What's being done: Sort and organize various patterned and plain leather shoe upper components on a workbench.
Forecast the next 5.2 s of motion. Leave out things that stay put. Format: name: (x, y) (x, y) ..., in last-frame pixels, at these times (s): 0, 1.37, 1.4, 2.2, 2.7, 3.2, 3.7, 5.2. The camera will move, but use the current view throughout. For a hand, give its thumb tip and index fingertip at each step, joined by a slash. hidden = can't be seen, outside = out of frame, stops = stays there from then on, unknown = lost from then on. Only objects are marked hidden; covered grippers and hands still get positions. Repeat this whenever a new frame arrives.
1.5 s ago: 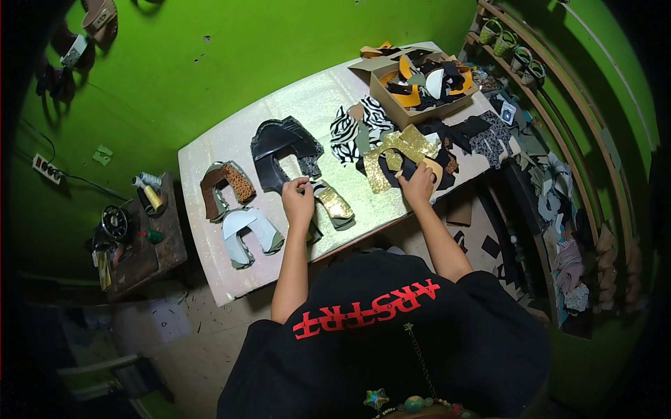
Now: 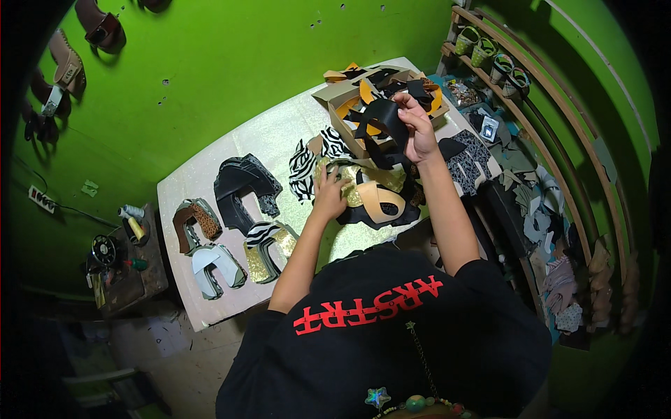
leopard-print brown shoe upper: (383, 117) (262, 244) (262, 247) (263, 236) (269, 235) (273, 232) (275, 230) (257, 265)
tan semicircular toe piece: (316, 144) (316, 144) (316, 144) (316, 144) (316, 144) (316, 144) (316, 144) (302, 130)
left hand: (337, 194)/(347, 178) (267, 262)/(271, 254) (266, 266)/(270, 256) (253, 248)/(254, 250) (255, 249)/(253, 250) (273, 245)/(268, 242) (277, 239)/(268, 232) (281, 238)/(268, 234)
right hand: (399, 113)/(395, 99) (271, 240)/(272, 237) (270, 238)/(271, 235) (292, 229)/(292, 219) (289, 234)/(290, 225) (286, 235)/(288, 225) (320, 176)/(322, 170) (312, 127)/(315, 125)

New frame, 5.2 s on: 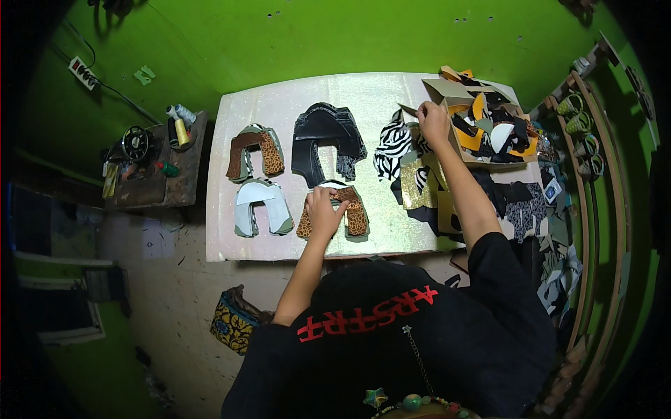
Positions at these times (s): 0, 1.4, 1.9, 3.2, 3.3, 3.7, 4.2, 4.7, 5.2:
tan semicircular toe piece: (411, 111) (328, 188) (333, 187) (326, 189) stops
gold glitter shoe upper: (435, 173) (435, 173) (435, 173) (435, 173) (435, 173) (435, 173) (435, 173) (455, 184) (506, 179)
gold glitter shoe upper: (412, 184) (412, 184) (412, 184) (412, 184) (412, 184) (412, 184) (412, 184) (412, 184) (427, 171)
left hand: (345, 204)/(334, 195) (318, 199)/(317, 196) (317, 194)/(314, 193) (366, 185)/(364, 181) (383, 184)/(382, 180) (445, 220)/(453, 208) (438, 210)/(441, 206) (432, 204)/(433, 192) (411, 177)/(404, 163)
right hand: (420, 113)/(423, 112) (344, 189)/(349, 187) (347, 192)/(354, 191) (438, 196)/(439, 193) (456, 200)/(459, 197) (470, 212)/(476, 206) (473, 207)/(480, 203) (459, 203)/(464, 199) (513, 187)/(504, 184)

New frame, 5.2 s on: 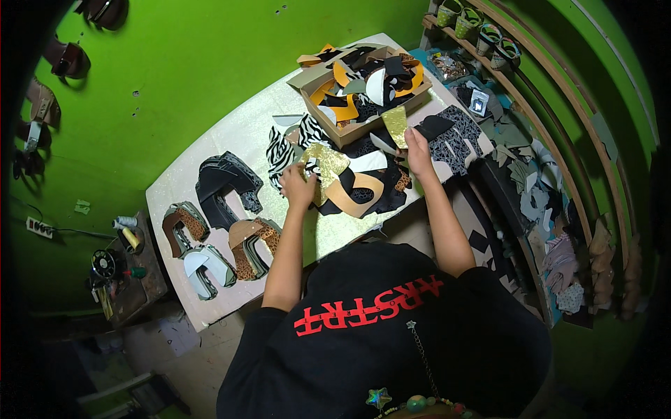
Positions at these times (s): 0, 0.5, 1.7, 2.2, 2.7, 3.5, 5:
gold glitter shoe upper: (394, 126) (369, 166) (364, 168) (392, 182) (379, 173) (412, 147) (350, 103)
gold glitter shoe upper: (323, 163) (318, 164) (353, 173) (390, 185) (375, 177) (409, 151) hidden
tan and orange shoe upper: (355, 193) (355, 193) (355, 193) (355, 193) (355, 193) (358, 188) (349, 99)
left hand: (312, 177)/(299, 169) (308, 160)/(303, 160) (340, 155)/(340, 153) (335, 166)/(328, 159) (372, 163)/(370, 157) (366, 203)/(362, 197) (307, 151)/(311, 153)
right hand: (406, 129)/(398, 131) (381, 176)/(375, 173) (374, 165)/(372, 152) (392, 172)/(391, 166) (380, 158)/(378, 153) (403, 137)/(402, 128) (364, 91)/(380, 76)

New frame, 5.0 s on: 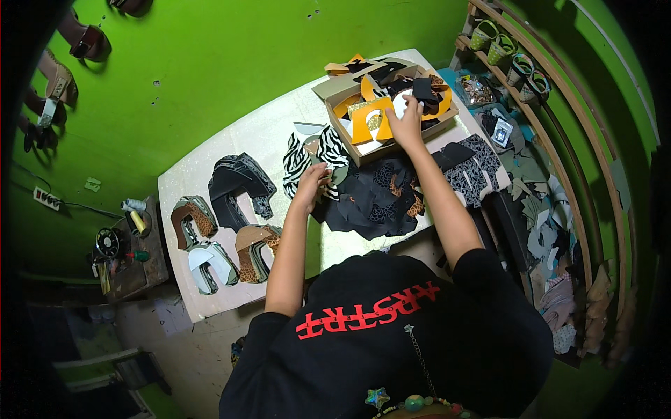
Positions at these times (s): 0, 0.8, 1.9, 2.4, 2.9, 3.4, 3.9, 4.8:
black patterned shoe upper: hidden hidden (393, 165) (319, 229) (243, 282) (233, 266) stops
left hand: (324, 165)/(327, 167) (310, 140)/(309, 132) (324, 174)/(318, 159) (332, 206)/(335, 200) (274, 248)/(281, 245) (250, 254)/(250, 251) (249, 251)/(241, 244) (271, 241)/(267, 237)
right hand: (387, 110)/(406, 97) (353, 204)/(358, 183) (387, 180)/(389, 176) (330, 228)/(333, 212) (292, 247)/(283, 230) (277, 233)/(283, 228) (277, 229)/(285, 219) (331, 173)/(331, 158)

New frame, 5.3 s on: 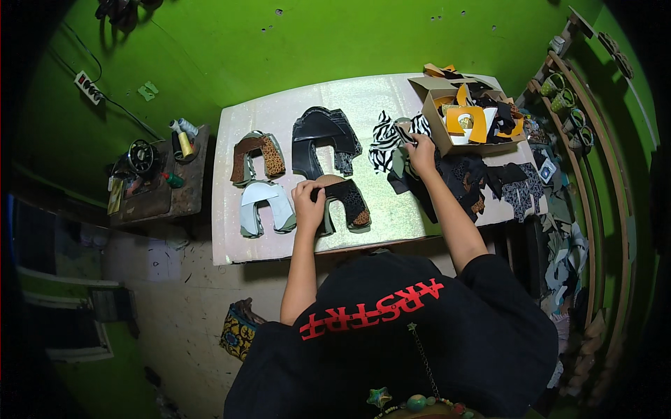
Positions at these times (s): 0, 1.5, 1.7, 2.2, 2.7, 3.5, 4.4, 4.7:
zebra-print toe piece: (409, 137) (342, 191) (320, 188) stops
leopard-print brown shoe upper: hidden hidden hidden hidden (404, 138) (391, 135) (395, 169) (395, 156)
left hand: (322, 192)/(321, 187) (330, 182)/(323, 178) (355, 174)/(350, 172) (420, 170)/(414, 152) (401, 147)/(391, 156) (384, 132)/(386, 138) (392, 180)/(388, 174) (391, 179)/(387, 175)
right hand: (409, 145)/(412, 136) (428, 189)/(433, 183) (434, 177)/(438, 176) (423, 144)/(425, 143) (462, 186)/(466, 180) (483, 186)/(489, 188) (404, 170)/(404, 162) (410, 153)/(413, 150)

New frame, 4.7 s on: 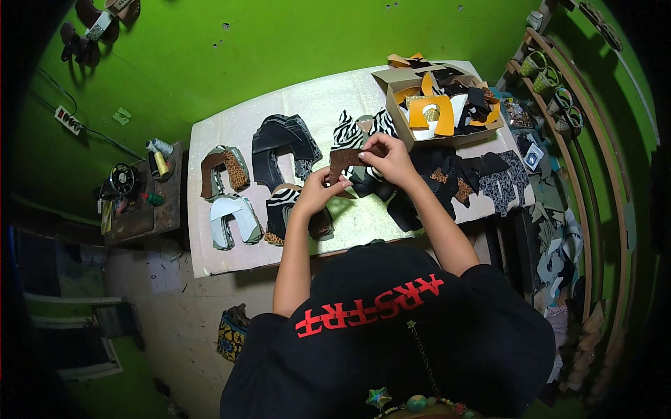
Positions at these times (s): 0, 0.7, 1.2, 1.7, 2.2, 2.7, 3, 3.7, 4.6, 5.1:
leopard-print brown shoe upper: (348, 160) (325, 158) (322, 153) (321, 157) (314, 163) (317, 165) (321, 164) (322, 164) (296, 201) (299, 201)
tan semicircular toe piece: (366, 125) (366, 125) hidden hidden hidden hidden hidden (366, 107) (341, 214) (331, 218)
left hand: (347, 184)/(344, 180) (331, 155)/(331, 156) (319, 153)/(322, 149) (312, 156)/(314, 157) (305, 162)/(307, 164) (308, 165)/(310, 166) (312, 162)/(314, 164) (314, 162)/(316, 163) (277, 206)/(279, 207) (283, 207)/(276, 207)
right hand: (362, 157)/(366, 153) (364, 173)/(369, 163) (363, 127)/(367, 123) (367, 132)/(369, 126) (367, 131)/(372, 125) (368, 127)/(371, 127) (365, 128)/(366, 127) (368, 93)/(368, 92) (312, 198)/(319, 197) (313, 195)/(321, 192)

